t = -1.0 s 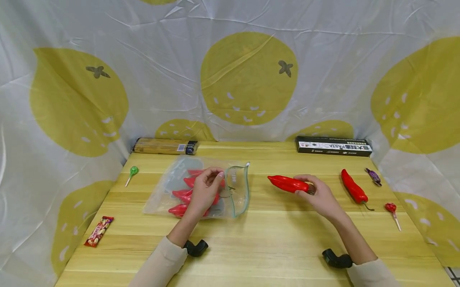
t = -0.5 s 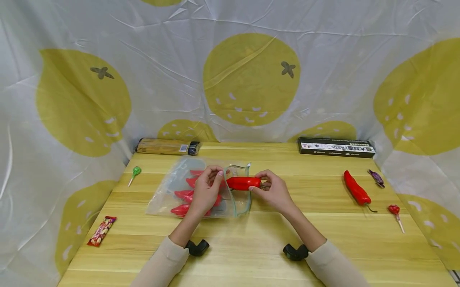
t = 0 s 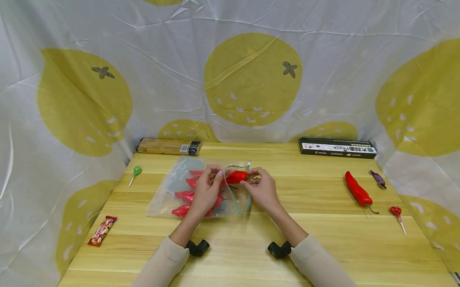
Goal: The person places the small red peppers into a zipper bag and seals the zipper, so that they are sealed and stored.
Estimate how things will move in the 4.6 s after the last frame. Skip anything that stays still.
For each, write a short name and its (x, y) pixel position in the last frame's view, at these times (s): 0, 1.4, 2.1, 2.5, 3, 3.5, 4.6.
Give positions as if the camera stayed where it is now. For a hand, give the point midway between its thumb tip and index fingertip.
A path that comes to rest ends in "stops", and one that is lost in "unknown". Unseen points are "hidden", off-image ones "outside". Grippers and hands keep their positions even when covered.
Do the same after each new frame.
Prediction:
small red pepper: (358, 191) (358, 191) (358, 191) (358, 191) (357, 187) (338, 183) (233, 180)
right hand: (239, 179) (240, 172) (285, 180) (332, 180) (353, 188) (340, 187) (236, 181)

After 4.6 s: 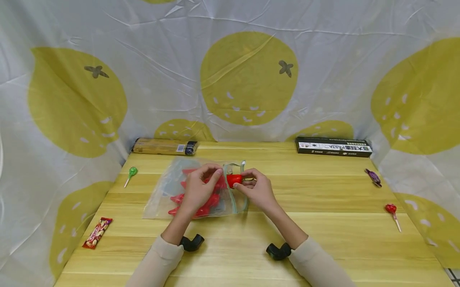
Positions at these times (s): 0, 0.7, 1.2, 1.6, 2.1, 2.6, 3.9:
clear zipper bag with red peppers: (198, 190) (198, 190) (198, 190) (198, 190) (198, 190) (200, 190) (256, 182)
small red pepper: (229, 180) (222, 180) (222, 180) (217, 183) hidden hidden hidden
left hand: (217, 170) (214, 169) (215, 170) (214, 169) (214, 169) (213, 168) (221, 146)
right hand: (233, 181) (247, 175) (246, 176) (239, 179) (235, 180) (242, 195) (262, 129)

